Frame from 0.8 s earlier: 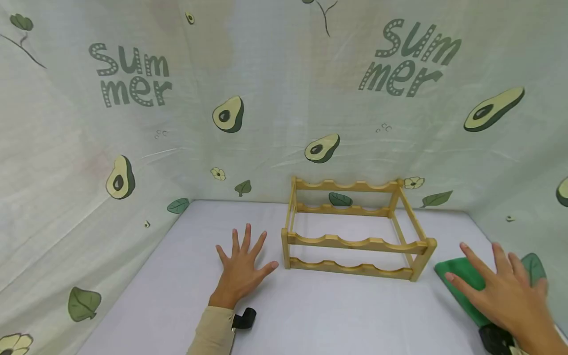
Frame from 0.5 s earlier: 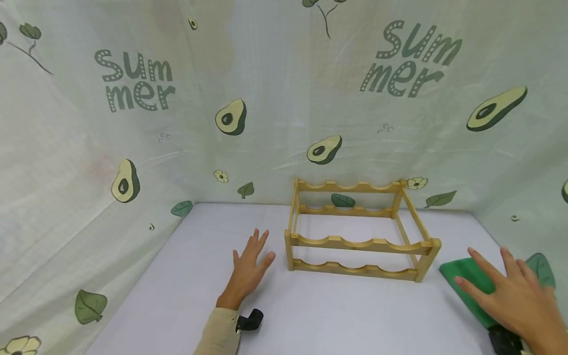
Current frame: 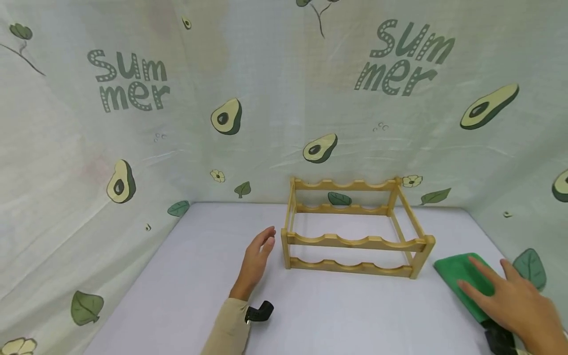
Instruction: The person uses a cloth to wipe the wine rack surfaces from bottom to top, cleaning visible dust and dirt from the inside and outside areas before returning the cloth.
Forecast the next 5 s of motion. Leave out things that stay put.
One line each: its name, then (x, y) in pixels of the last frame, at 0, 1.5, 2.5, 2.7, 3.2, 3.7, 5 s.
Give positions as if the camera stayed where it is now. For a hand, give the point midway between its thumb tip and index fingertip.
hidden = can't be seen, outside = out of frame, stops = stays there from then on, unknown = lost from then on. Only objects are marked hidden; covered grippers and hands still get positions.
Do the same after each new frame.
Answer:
green cleaning cloth mitt with black cuff: (461, 277) (463, 278) (461, 274) (460, 274) (458, 273) (454, 274) (435, 286)
left hand: (274, 235) (290, 230) (290, 231) (289, 232) (292, 235) stops
right hand: (478, 277) (484, 295) (485, 286) (483, 285) (475, 280) (470, 277) (442, 291)

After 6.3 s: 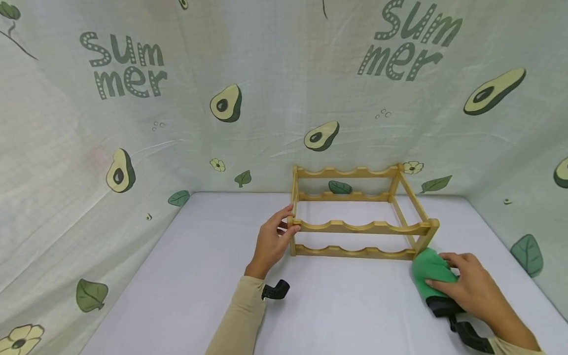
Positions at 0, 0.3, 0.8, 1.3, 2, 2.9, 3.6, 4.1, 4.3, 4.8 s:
green cleaning cloth mitt with black cuff: (432, 277) (426, 277) (412, 274) (401, 271) (380, 267) (345, 263) (316, 264) (301, 264) stops
right hand: (439, 273) (432, 271) (421, 267) (410, 264) (388, 262) (350, 260) (320, 264) (303, 263) stops

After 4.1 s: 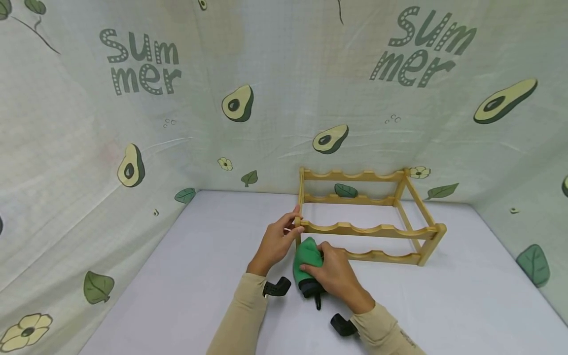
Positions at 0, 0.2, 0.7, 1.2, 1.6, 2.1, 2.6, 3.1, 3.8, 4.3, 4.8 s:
green cleaning cloth mitt with black cuff: (307, 264) (305, 265) (307, 264) (320, 264) (341, 265) (364, 266) (379, 267) (405, 271) (430, 286) (426, 275) (433, 260)
right hand: (309, 264) (307, 263) (310, 261) (325, 261) (346, 263) (370, 262) (385, 263) (417, 267) (446, 278) (445, 268) (455, 255)

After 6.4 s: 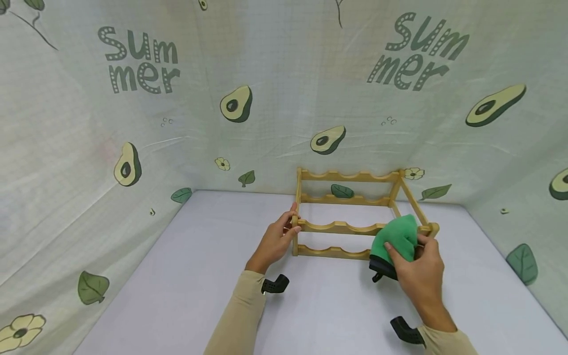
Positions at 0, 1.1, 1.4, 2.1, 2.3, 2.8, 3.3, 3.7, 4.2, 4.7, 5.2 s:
green cleaning cloth mitt with black cuff: (393, 245) (356, 239) (350, 239) (330, 239) (316, 238) (309, 236) (308, 235) (327, 224) (389, 184) (387, 190) (381, 205)
two-tier wooden wine rack: (356, 216) (356, 216) (356, 216) (356, 216) (356, 216) (356, 216) (356, 216) (356, 216) (355, 221) (356, 226) (356, 229)
left hand: (302, 224) (302, 224) (302, 224) (302, 224) (302, 224) (300, 223) (301, 221) (303, 225) (301, 227) (300, 232) (298, 236)
right hand: (408, 244) (365, 244) (359, 242) (336, 243) (322, 240) (314, 237) (313, 230) (333, 217) (398, 174) (396, 179) (386, 198)

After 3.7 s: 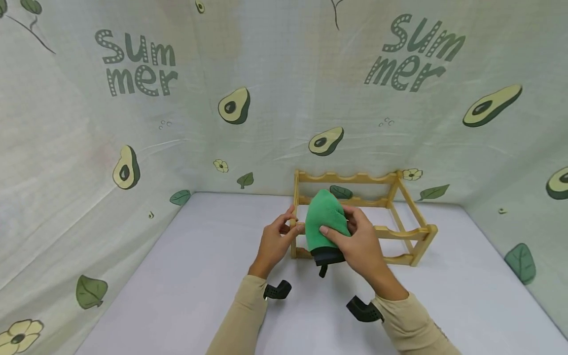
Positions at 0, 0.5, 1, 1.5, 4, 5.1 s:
green cleaning cloth mitt with black cuff: (326, 225) (387, 184) (386, 191) (379, 206) hidden (305, 219)
two-tier wooden wine rack: (355, 218) (353, 222) (355, 227) stops
left hand: (302, 226) (300, 229) (298, 234) (297, 237) stops
right hand: (332, 218) (396, 174) (394, 179) (385, 199) unknown

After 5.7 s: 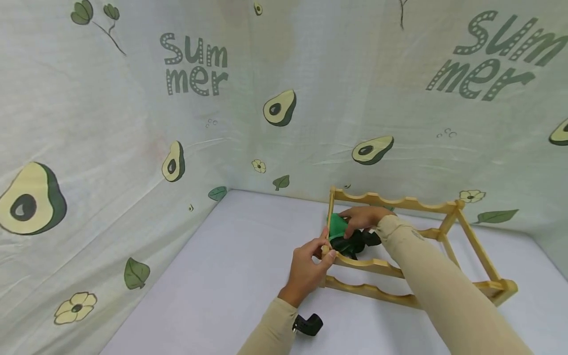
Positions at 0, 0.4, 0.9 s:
green cleaning cloth mitt with black cuff: (340, 234) (340, 245) (345, 268)
right hand: (344, 229) (337, 240) (340, 258)

